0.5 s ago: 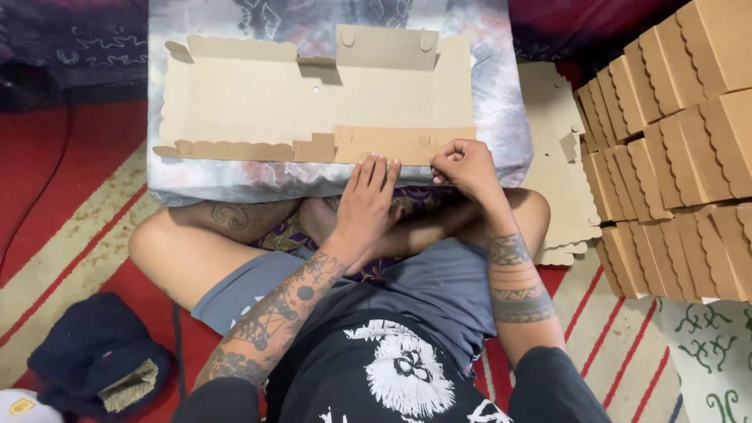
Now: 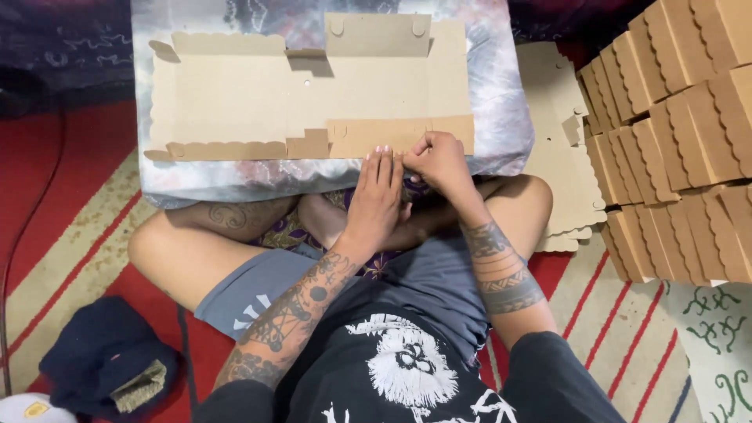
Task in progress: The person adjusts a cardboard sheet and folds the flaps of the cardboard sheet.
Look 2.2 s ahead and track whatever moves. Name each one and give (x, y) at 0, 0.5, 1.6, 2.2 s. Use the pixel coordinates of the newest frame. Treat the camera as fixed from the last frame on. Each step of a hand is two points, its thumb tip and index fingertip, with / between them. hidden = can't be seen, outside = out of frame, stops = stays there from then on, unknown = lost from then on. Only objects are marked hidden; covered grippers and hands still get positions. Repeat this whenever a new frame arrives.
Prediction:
flat brown cardboard box sheet: (309, 94) (306, 96) (289, 91) (267, 84)
right hand: (405, 158)/(413, 155) (415, 161)/(423, 161) (434, 156)/(435, 154) (404, 152)/(413, 152)

